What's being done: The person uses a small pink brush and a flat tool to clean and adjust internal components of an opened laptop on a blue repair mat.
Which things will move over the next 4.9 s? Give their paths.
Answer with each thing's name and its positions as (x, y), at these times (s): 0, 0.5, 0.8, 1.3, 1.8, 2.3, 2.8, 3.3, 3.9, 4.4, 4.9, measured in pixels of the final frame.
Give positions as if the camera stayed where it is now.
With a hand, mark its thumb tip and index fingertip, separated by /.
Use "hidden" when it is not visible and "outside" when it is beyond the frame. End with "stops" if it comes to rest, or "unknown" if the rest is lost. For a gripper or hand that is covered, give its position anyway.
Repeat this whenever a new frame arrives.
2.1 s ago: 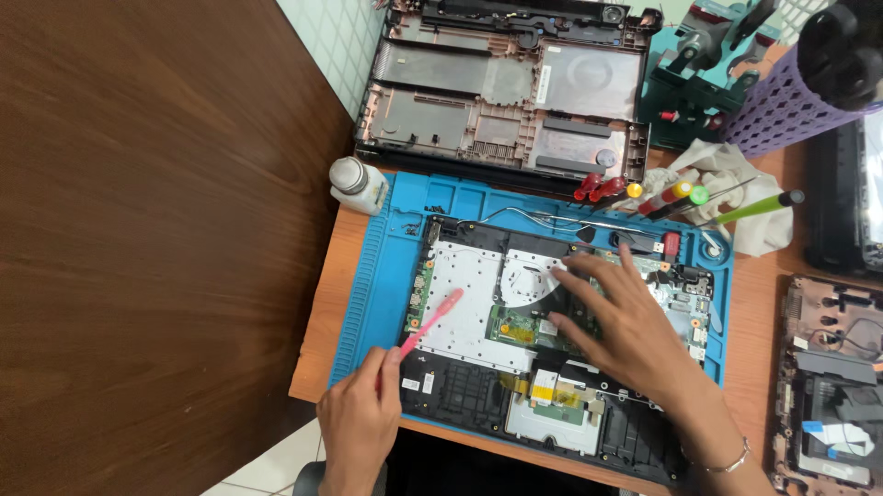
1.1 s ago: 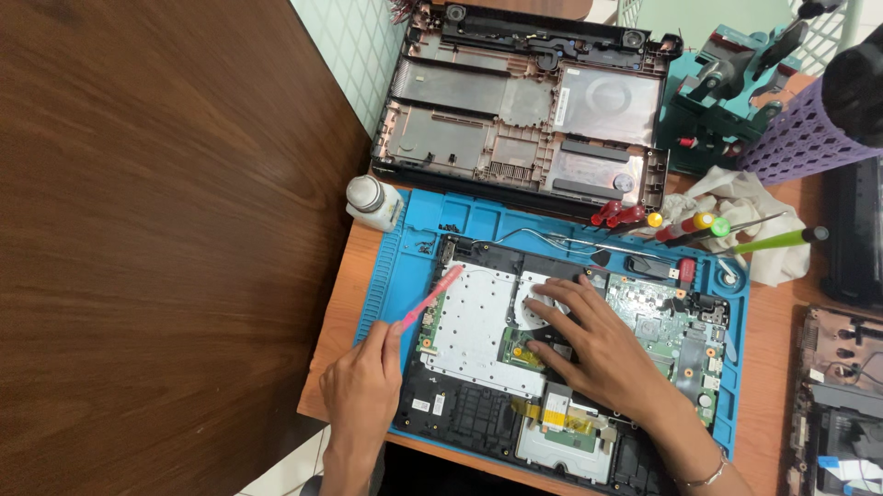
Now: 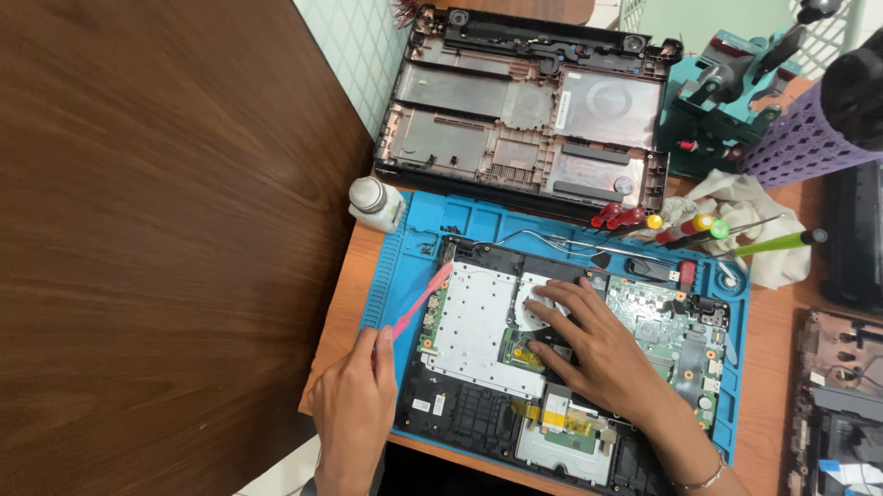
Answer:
pink toothbrush: (413, 309) (414, 304) (394, 305) (401, 297) (381, 285) (403, 291) (398, 306) (387, 294) (400, 282) (423, 288) (445, 285)
left hand: (386, 335)/(380, 354) (387, 320)/(379, 342) (366, 322)/(362, 337) (380, 297)/(362, 325) (360, 280)/(342, 308) (380, 295)/(367, 320) (378, 309)/(369, 327) (368, 291)/(351, 318) (375, 286)/(364, 308) (401, 292)/(385, 316) (425, 293)/(410, 319)

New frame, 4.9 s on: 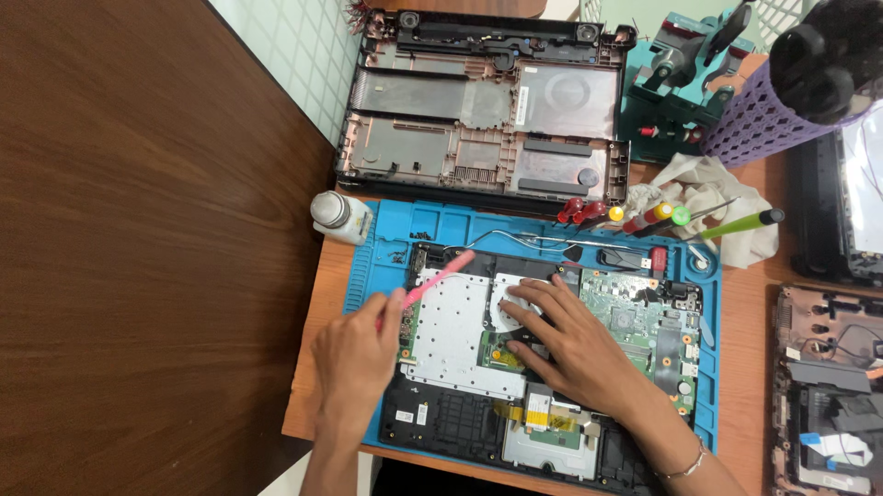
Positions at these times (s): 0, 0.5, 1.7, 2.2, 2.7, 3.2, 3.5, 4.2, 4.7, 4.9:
pink toothbrush: (421, 289) (440, 333) (479, 424) (441, 415) (380, 411) (382, 431) (379, 431) (371, 431) (370, 435) (375, 429)
left hand: (400, 299)/(389, 326) (416, 346)/(400, 371) (450, 434)/(434, 462) (414, 432)/(399, 457) (355, 438)/(346, 460) (355, 451)/(347, 474) (353, 457)/(344, 482) (341, 457)/(340, 471) (340, 457)/(337, 476) (347, 449)/(342, 470)
right hand: (511, 350)/(502, 303) (512, 349)/(503, 304) (513, 351)/(503, 310) (513, 350)/(502, 312) (506, 373)/(499, 317) stops

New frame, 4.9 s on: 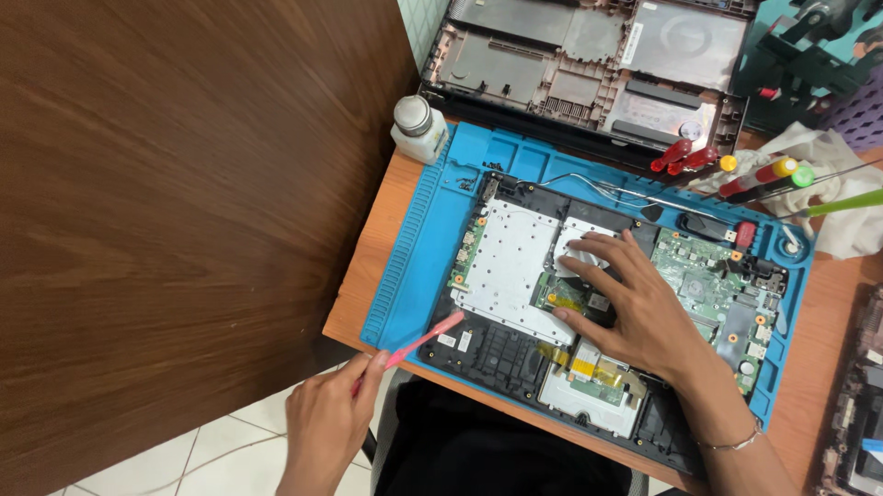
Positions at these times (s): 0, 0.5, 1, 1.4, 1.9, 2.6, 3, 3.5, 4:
pink toothbrush: (411, 347) (411, 345) (410, 344) (405, 340) (403, 336) (412, 334) (394, 274) (411, 250) (417, 241)
left hand: (383, 357)/(373, 378) (382, 352)/(369, 379) (382, 350)/(373, 370) (375, 345)/(368, 363) (375, 338)/(361, 357) (381, 337)/(365, 363) (368, 312)/(380, 342) (390, 287)/(429, 285) (395, 272)/(419, 300)
right hand: (558, 315)/(562, 263) (558, 315)/(561, 262) (558, 314)/(561, 261) (557, 314)/(561, 260) (558, 316)/(561, 261) (558, 316)/(560, 260) (515, 387)/(514, 294) (488, 403)/(496, 350) (491, 392)/(503, 343)

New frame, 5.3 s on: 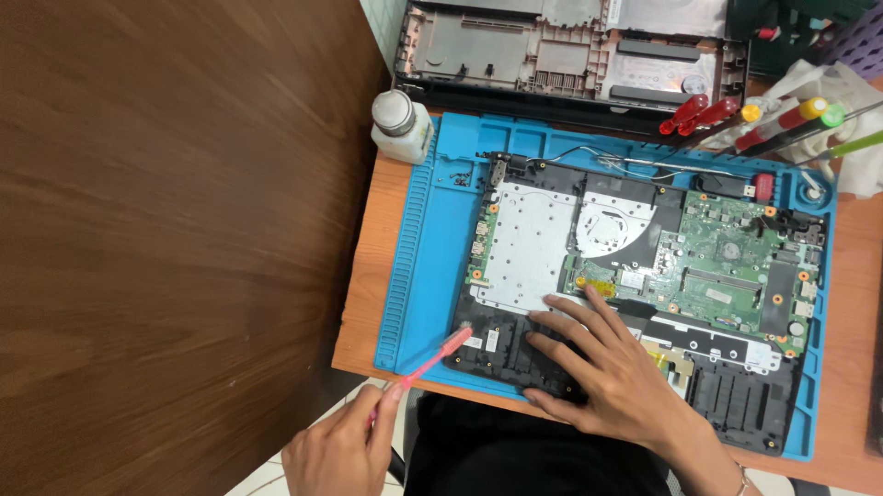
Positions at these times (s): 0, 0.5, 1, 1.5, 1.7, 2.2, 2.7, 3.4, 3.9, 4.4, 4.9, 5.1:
pink toothbrush: (422, 368) (422, 350) (427, 327) (419, 325) (425, 339) (419, 331) (435, 342) (411, 326) (416, 324) (414, 313) (449, 317) (440, 310)
left hand: (393, 391)/(382, 406) (395, 373)/(385, 382) (404, 353)/(396, 373) (394, 354)/(391, 369) (400, 367)/(392, 372) (394, 361)/(388, 366) (411, 367)/(399, 385) (382, 351)/(378, 380) (389, 347)/(398, 372) (388, 335)/(395, 358) (421, 342)/(416, 350) (413, 336)/(407, 352)
right hand: (527, 395)/(532, 339) (525, 397)/(530, 340) (527, 398)/(532, 341) (528, 399)/(533, 343) (527, 401)/(533, 343) (527, 400)/(532, 344) (507, 380)/(509, 331) (504, 352)/(501, 304) (489, 343)/(484, 287) (493, 339)/(484, 292) (507, 333)/(505, 285) (520, 326)/(521, 276)

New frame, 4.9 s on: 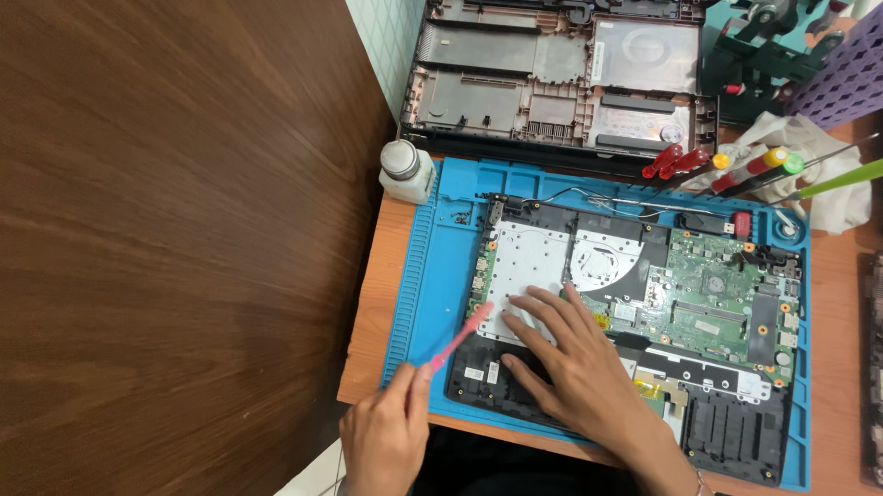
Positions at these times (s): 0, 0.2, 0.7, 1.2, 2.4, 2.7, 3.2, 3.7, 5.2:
pink toothbrush: (450, 347) (441, 340) (455, 334) (458, 325) (443, 259) (443, 258) (443, 267) (440, 281) (454, 250)
left hand: (423, 372)/(418, 381) (415, 366)/(409, 382) (429, 360)/(418, 369) (434, 352)/(421, 365) (420, 267)/(409, 292) (421, 267)/(409, 291) (420, 276)/(408, 306) (419, 299)/(412, 322) (430, 266)/(417, 298)
right hand: (506, 361)/(503, 315) (519, 354)/(518, 306) (534, 341)/(536, 296) (538, 338)/(541, 291) (536, 336)/(539, 288) unknown

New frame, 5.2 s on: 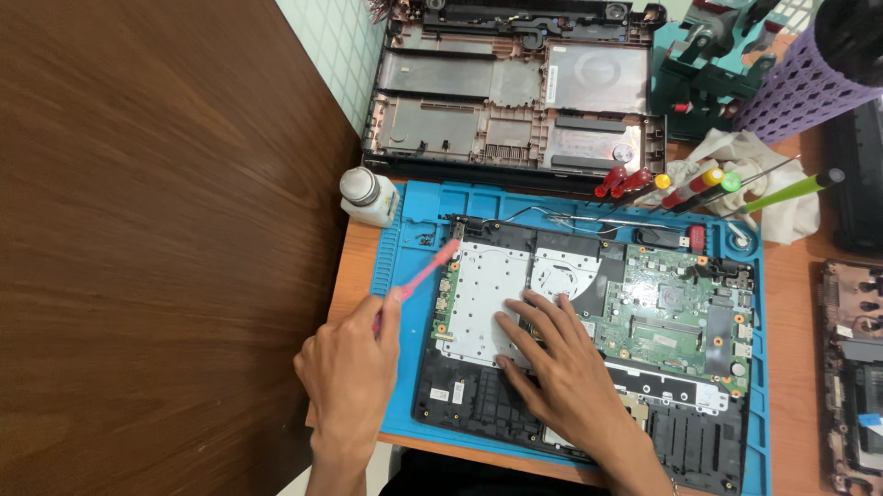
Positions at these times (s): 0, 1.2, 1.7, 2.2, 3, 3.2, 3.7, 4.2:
pink toothbrush: (418, 278) (433, 260) (420, 300) (420, 302) (422, 327) (412, 356) (400, 366) (414, 384)
left hand: (393, 296)/(383, 328) (412, 279)/(405, 306) (393, 323)/(390, 352) (398, 326)/(392, 350) (395, 353)/(391, 377) (387, 378)/(386, 396) (370, 393)/(370, 403) (384, 405)/(377, 421)

